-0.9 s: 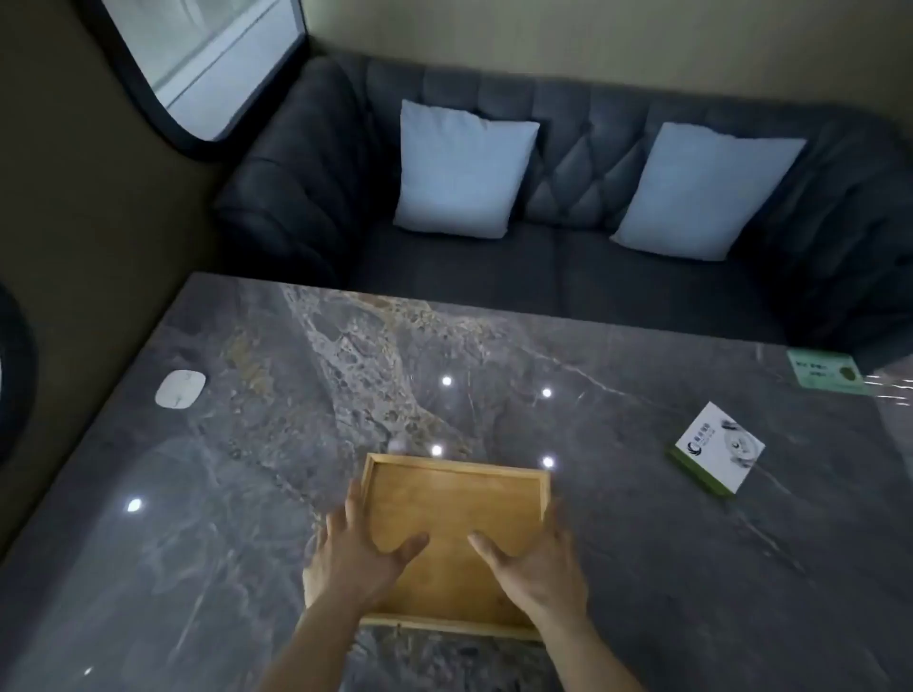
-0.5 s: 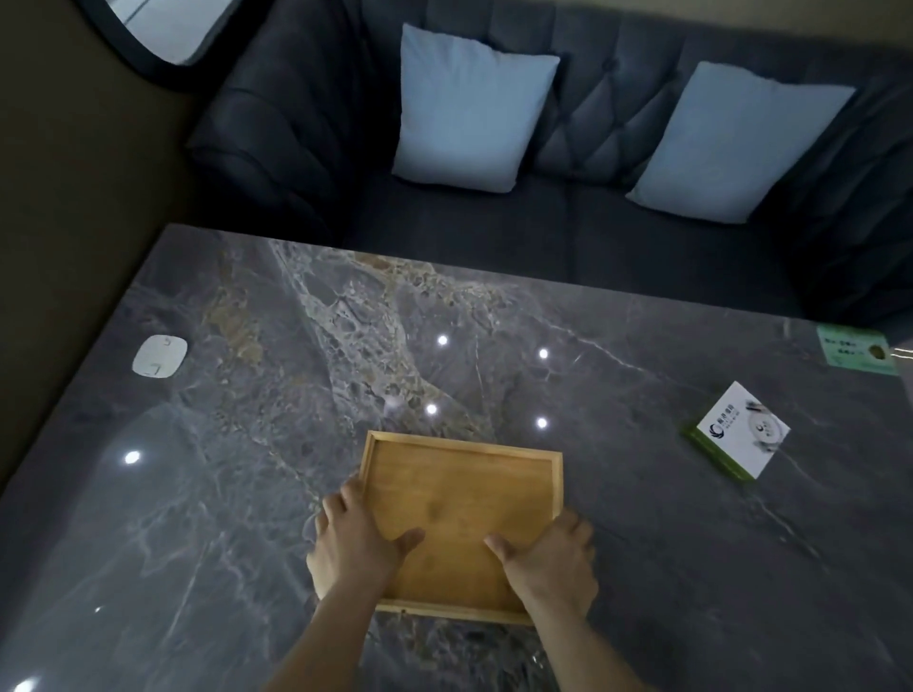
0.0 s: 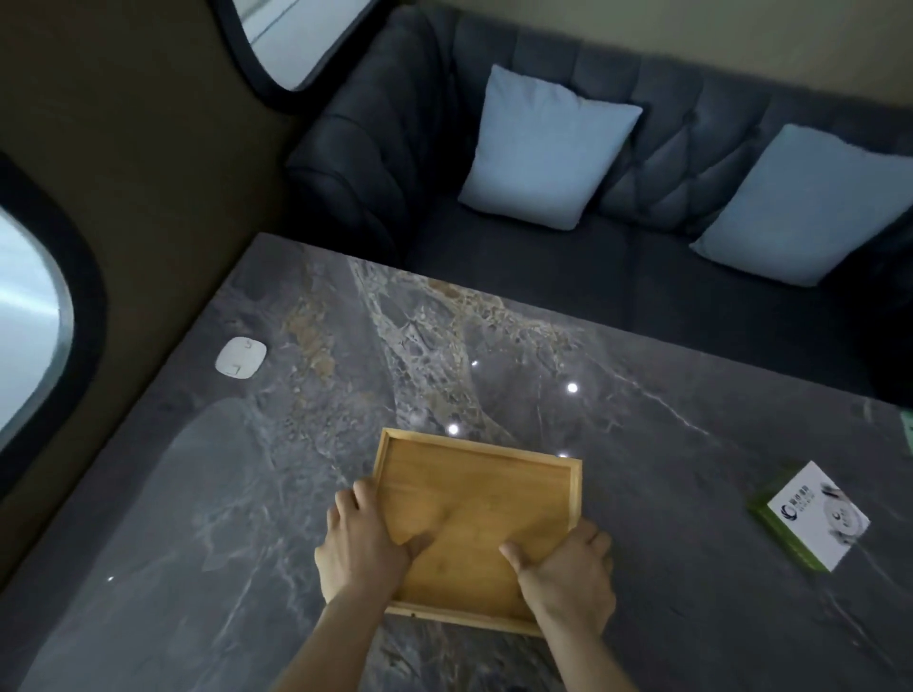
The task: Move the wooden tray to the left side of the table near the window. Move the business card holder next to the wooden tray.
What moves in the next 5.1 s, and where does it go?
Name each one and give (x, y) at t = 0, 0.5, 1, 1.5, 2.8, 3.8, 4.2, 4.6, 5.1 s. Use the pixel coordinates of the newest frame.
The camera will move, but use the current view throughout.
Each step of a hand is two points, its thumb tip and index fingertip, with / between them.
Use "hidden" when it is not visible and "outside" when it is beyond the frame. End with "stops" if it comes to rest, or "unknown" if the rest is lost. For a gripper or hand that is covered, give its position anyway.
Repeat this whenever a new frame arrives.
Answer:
wooden tray: (475, 528) (296, 473) (191, 438) (189, 430) (184, 417) hidden hidden hidden hidden
left hand: (436, 529)/(369, 490) (268, 497)/(174, 481) (167, 490)/(111, 507) (157, 476)/(114, 498) (236, 485)/(183, 421) (735, 508)/(676, 405) (850, 530)/(820, 445) (811, 538)/(765, 498) (787, 521)/(772, 450)
right hand: (499, 540)/(579, 529) (334, 463)/(397, 416) (206, 393)/(235, 323) (196, 394)/(222, 329) (255, 444)/(221, 382) (767, 520)/(839, 460) (856, 546)/outside (832, 535)/(864, 509) (826, 517)/(845, 521)

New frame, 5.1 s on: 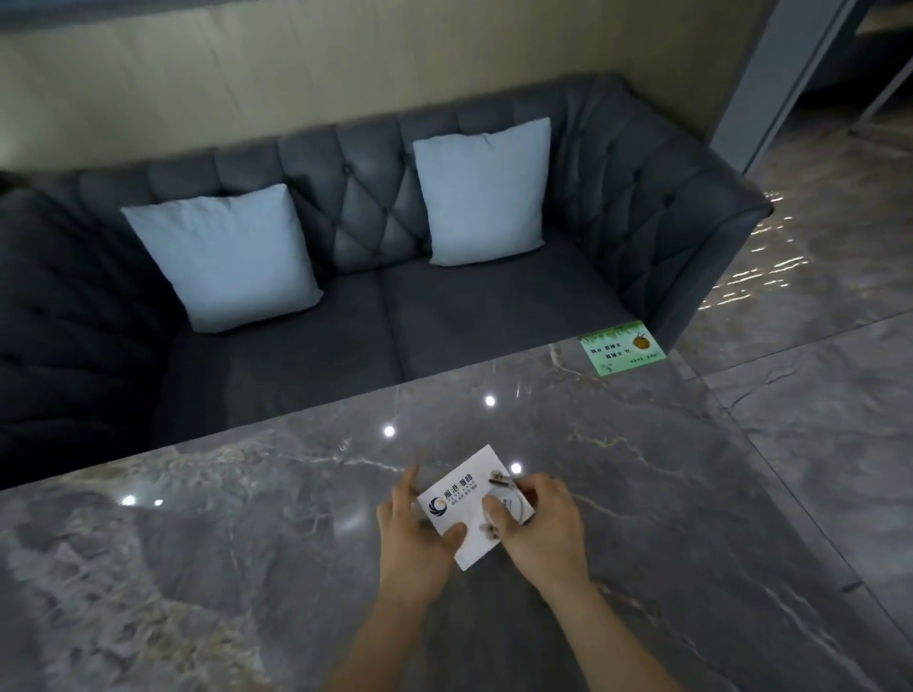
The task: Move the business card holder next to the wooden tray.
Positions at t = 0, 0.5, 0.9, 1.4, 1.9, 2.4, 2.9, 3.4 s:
white and green card box: (475, 507) (215, 530) outside outside outside outside outside outside
left hand: (454, 530)/(416, 464) (186, 559)/(114, 515) outside outside outside outside outside outside
right hand: (485, 502)/(508, 492) (217, 566)/(238, 511) outside outside outside outside outside outside

